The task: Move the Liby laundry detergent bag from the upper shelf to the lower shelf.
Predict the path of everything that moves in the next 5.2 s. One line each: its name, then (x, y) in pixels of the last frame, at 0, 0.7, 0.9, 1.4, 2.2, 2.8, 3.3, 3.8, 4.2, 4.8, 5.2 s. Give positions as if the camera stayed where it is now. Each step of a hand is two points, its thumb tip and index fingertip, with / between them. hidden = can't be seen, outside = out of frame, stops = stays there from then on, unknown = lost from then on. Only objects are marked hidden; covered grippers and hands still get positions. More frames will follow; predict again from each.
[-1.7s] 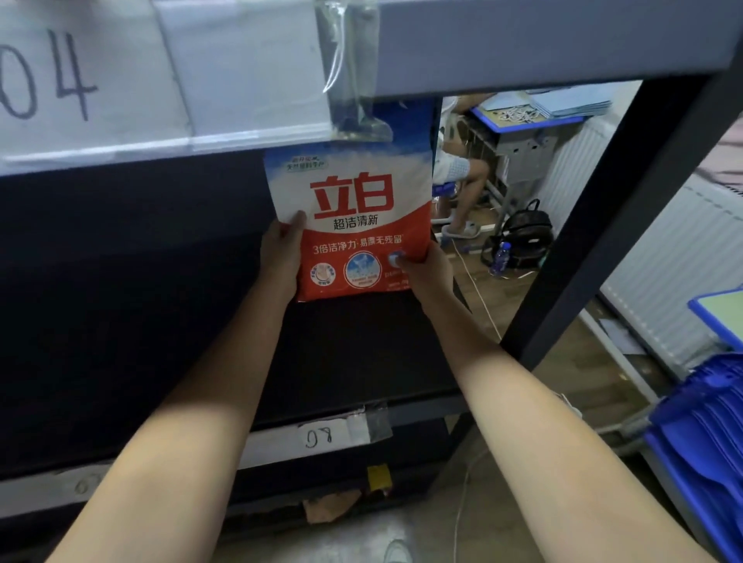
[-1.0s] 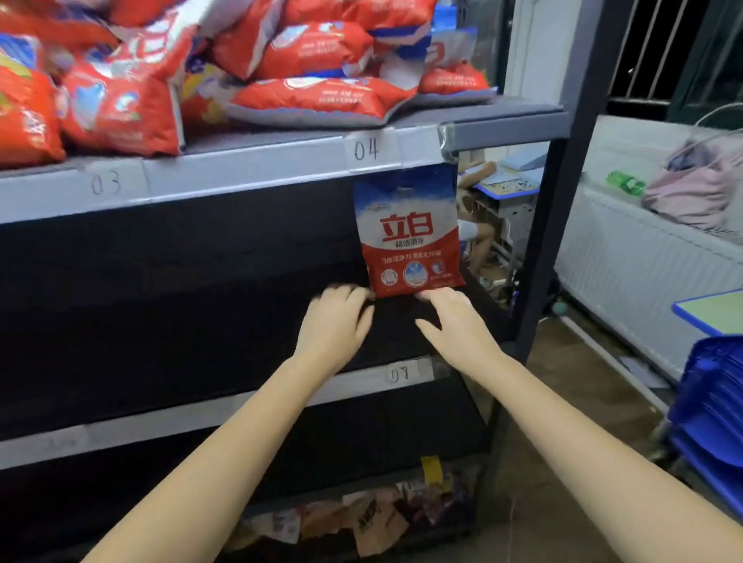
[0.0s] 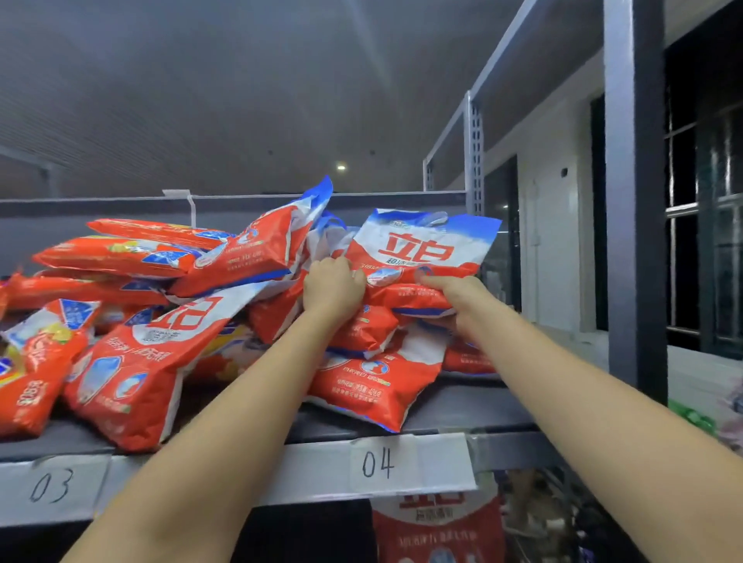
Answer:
red, white and blue Liby detergent bag: (418, 260) (476, 241) (485, 323) outside (435, 545) (436, 533) outside stops
red, white and blue Liby detergent bag: (366, 327) (366, 327) (366, 327) (366, 327) (366, 327) (366, 327) (366, 327) (366, 327) (372, 314) (412, 274) (473, 544)
left hand: (353, 267)/(343, 279) (376, 229)/(393, 229) (343, 305)/(361, 291) outside (367, 532)/(374, 537) (377, 552)/(373, 555) outside (320, 406)/(325, 384) (336, 339)/(334, 325) (322, 309)/(328, 312) (301, 459)/(332, 475)
right hand: (405, 278)/(422, 282) (522, 321)/(531, 291) (599, 546)/(571, 433) outside outside outside outside (431, 391)/(434, 364) (377, 310)/(382, 323) (445, 256)/(446, 241) outside/(598, 545)

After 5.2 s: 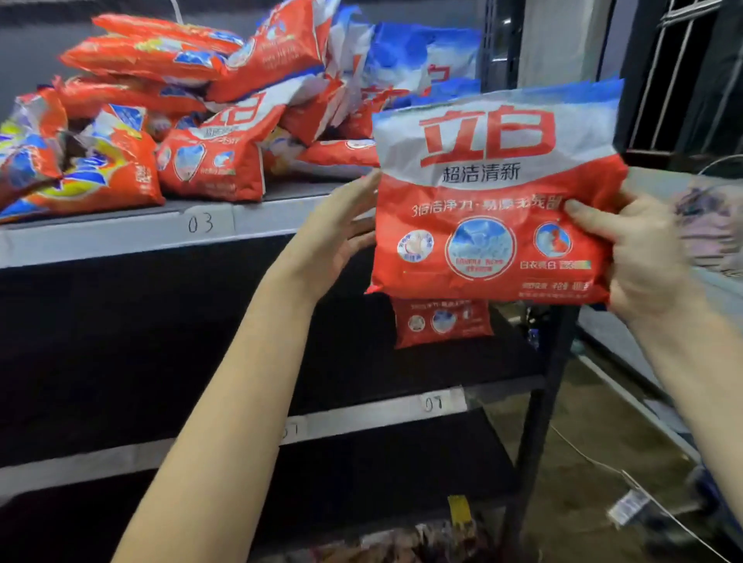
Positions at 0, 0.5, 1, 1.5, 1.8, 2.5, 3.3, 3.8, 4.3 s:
red, white and blue Liby detergent bag: (493, 195) (448, 395) (449, 314) stops
red, white and blue Liby detergent bag: (339, 157) (339, 157) (339, 157) (339, 157) (339, 157) (339, 157) (407, 145) (436, 99) (494, 267)
left hand: (378, 178)/(400, 187) (383, 356)/(394, 357) (399, 283)/(403, 282) (401, 271)/(403, 272) (395, 268)/(396, 272) (428, 294)/(429, 276) (368, 137)/(362, 139) (358, 128)/(362, 126) (403, 251)/(405, 248)
right hand: (558, 202)/(564, 180) (493, 399)/(496, 390) (485, 304)/(484, 301) (483, 306)/(481, 300) (483, 298)/(480, 298) (489, 300)/(479, 276) (412, 132)/(416, 130) (479, 48)/(482, 44) (602, 261)/(598, 258)

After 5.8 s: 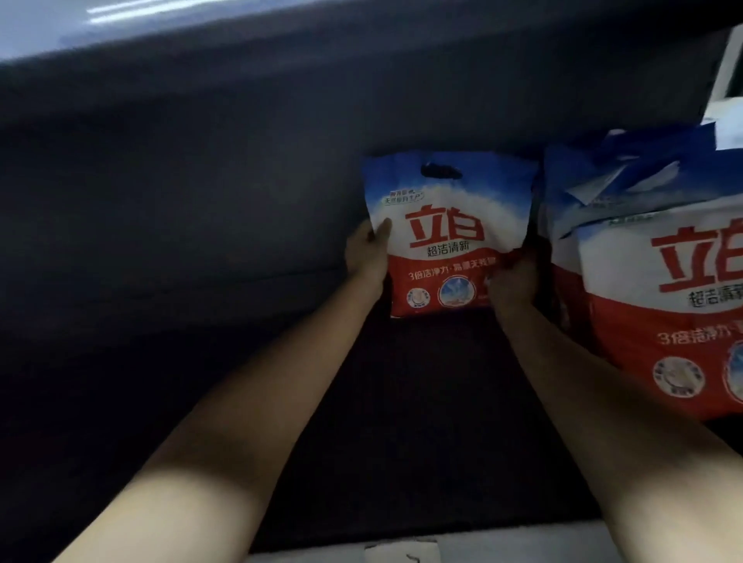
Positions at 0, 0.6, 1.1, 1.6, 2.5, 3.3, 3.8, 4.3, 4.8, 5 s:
red, white and blue Liby detergent bag: (447, 234) (452, 222) (584, 215) (584, 215) (584, 215) (584, 215) (584, 215) (584, 215) hidden hidden
red, white and blue Liby detergent bag: outside outside outside outside outside hidden outside (486, 314) (452, 251) (456, 264)
left hand: (384, 222)/(388, 220) (397, 285)/(396, 287) (488, 401)/(475, 378) unknown
right hand: (501, 262)/(510, 252) (487, 297)/(495, 289) (533, 413)/(502, 368) unknown

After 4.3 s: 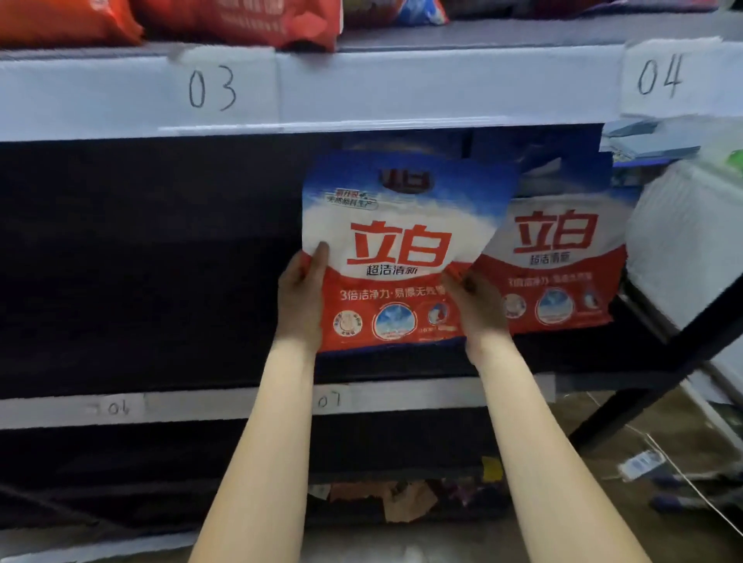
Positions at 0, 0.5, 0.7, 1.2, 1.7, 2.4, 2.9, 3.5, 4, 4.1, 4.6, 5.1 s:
red, white and blue Liby detergent bag: (398, 255) (394, 201) (395, 211) (404, 204) (394, 205) (394, 205) (394, 205) (394, 205) (394, 205) (394, 205) (394, 205) hidden
red, white and blue Liby detergent bag: (250, 21) (250, 21) (250, 21) (250, 21) (250, 21) (250, 21) outside outside (433, 381) (409, 413) (384, 347) (391, 232)
left hand: (327, 244)/(336, 252) (340, 185)/(345, 187) (352, 191)/(357, 192) (358, 221)/(349, 218) (367, 339)/(365, 320) outside outside outside (279, 296)/(311, 271) (280, 354)/(313, 333) (318, 292)/(323, 293) (342, 198)/(342, 194)
right hand: (441, 269)/(438, 267) (437, 197)/(435, 201) (441, 200)/(442, 195) (435, 236)/(436, 237) (421, 346)/(427, 317) outside outside outside (657, 525)/(578, 413) (524, 463)/(508, 433) (454, 353)/(450, 356) (442, 242)/(436, 244)

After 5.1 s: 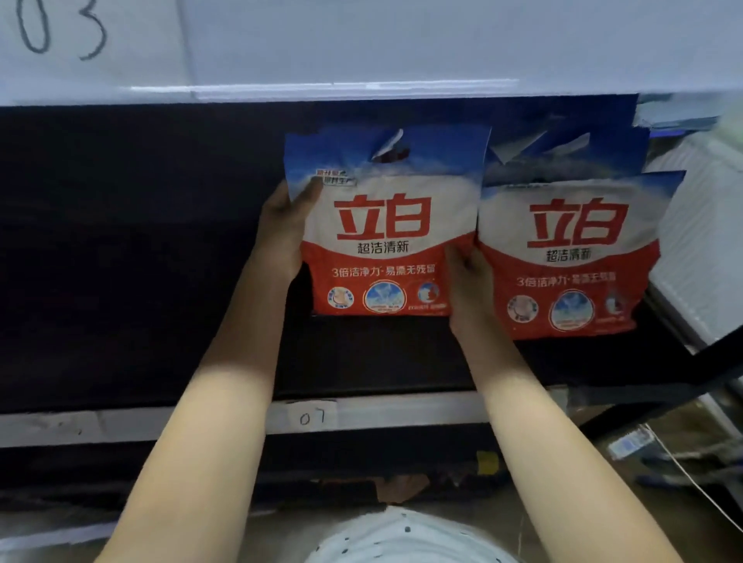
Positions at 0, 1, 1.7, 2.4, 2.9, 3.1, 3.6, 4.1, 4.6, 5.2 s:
red, white and blue Liby detergent bag: (384, 226) (401, 214) stops
red, white and blue Liby detergent bag: hidden hidden hidden outside outside outside hidden hidden (617, 482) (403, 242)
left hand: (324, 184)/(325, 178) (344, 301)/(340, 278) (524, 374)/(539, 310) outside outside outside outside unknown
right hand: (444, 239)/(437, 240) (417, 302)/(429, 278) (652, 374)/(641, 277) outside outside outside unknown

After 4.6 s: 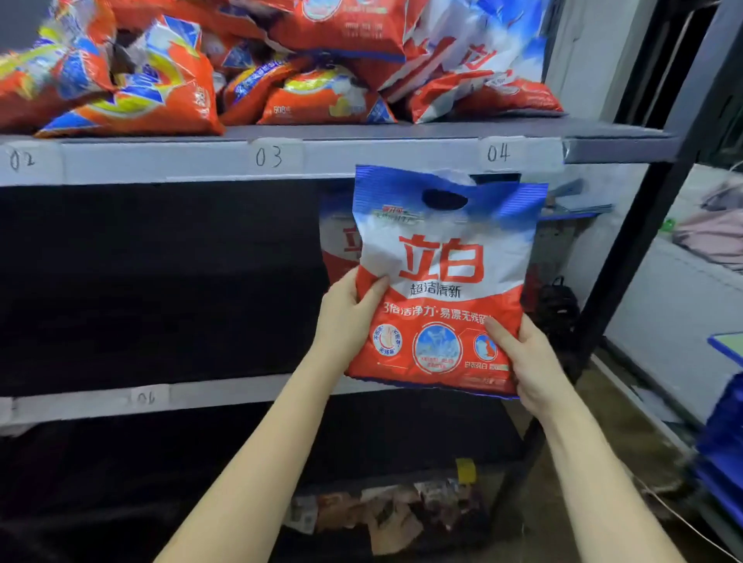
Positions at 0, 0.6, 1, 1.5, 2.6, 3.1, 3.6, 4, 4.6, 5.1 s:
red, white and blue Liby detergent bag: (441, 282) (383, 251) stops
red, white and blue Liby detergent bag: (459, 81) (459, 81) (459, 81) (459, 81) (459, 81) (457, 79) (494, 55) outside (586, 232) (424, 352)
left hand: (390, 273)/(392, 279) (338, 263)/(342, 263) (338, 267)/(339, 270) (343, 323)/(339, 311) (458, 101)/(449, 98) (443, 84)/(422, 72) (460, 73)/(445, 82) (509, 55)/(489, 59) (495, 208)/(483, 195) (370, 321)/(383, 328)
right hand: (480, 314)/(478, 306) (409, 276)/(410, 266) (399, 273)/(404, 267) (405, 311)/(411, 298) (525, 108)/(520, 96) (476, 73)/(477, 78) (527, 35)/(532, 30) outside (686, 181)/(667, 188) (484, 368)/(475, 362)

